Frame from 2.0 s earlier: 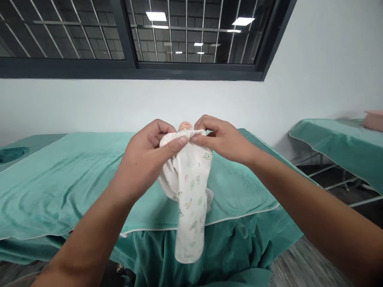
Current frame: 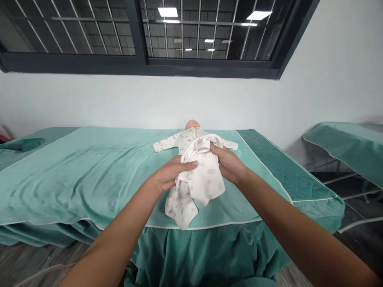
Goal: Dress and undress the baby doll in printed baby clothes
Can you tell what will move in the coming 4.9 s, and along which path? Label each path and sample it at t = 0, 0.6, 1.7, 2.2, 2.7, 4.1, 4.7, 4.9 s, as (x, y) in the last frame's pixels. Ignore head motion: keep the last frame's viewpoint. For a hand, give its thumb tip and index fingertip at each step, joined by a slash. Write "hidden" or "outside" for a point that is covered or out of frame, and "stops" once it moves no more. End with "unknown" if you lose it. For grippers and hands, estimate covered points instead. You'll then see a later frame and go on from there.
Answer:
white printed baby pants: (197, 175) (202, 194) (199, 171) (194, 171) (192, 174) stops
left hand: (198, 157)/(202, 155) (209, 169)/(208, 172) (208, 158)/(209, 154) (198, 150)/(194, 152) (196, 144)/(197, 153) (194, 147)/(191, 153) (192, 145)/(189, 151) (193, 146)/(193, 154)
right hand: (205, 143)/(197, 142) (212, 179)/(210, 174) unknown

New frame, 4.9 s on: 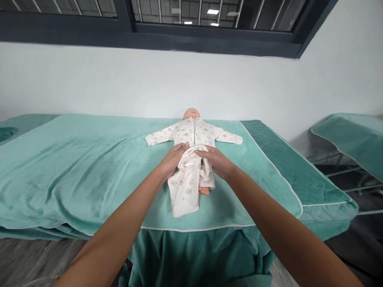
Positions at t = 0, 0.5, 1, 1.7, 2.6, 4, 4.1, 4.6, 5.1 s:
white printed baby pants: (189, 175) (192, 176) (199, 183) (204, 194) (198, 186) (186, 176) (186, 176) (190, 174) (191, 169)
left hand: (191, 143)/(191, 152) (188, 146)/(192, 148) (193, 163)/(194, 164) (188, 197)/(189, 195) (174, 169)/(176, 168) (170, 154)/(171, 155) (175, 153)/(175, 152) (179, 168)/(176, 177) (177, 155)/(174, 159)
right hand: (195, 151)/(193, 152) (189, 164)/(187, 158) (196, 163)/(195, 162) (197, 178)/(194, 175) (190, 171)/(187, 169) (192, 181)/(190, 174) (193, 181)/(191, 174) (195, 161)/(193, 162) (198, 160)/(197, 159)

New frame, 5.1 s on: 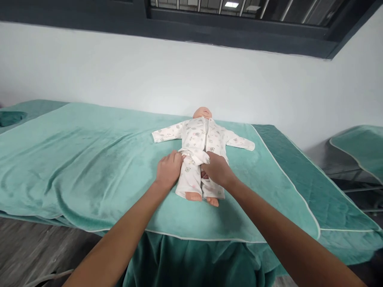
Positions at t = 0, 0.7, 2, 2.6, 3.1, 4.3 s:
white printed baby pants: (197, 174) (201, 183) (202, 180) (199, 168) (199, 170) (202, 168)
white printed baby shirt: (203, 136) (204, 137) (205, 129) stops
left hand: (183, 157)/(180, 161) (198, 152)/(198, 145) (200, 162)/(190, 163) (189, 134)/(184, 136) (188, 135)/(185, 140) (195, 127)/(192, 130)
right hand: (206, 165)/(205, 164) (208, 157)/(212, 153) (214, 157)/(217, 161) (221, 133)/(223, 138) (218, 144)/(219, 143) (218, 131)/(216, 131)

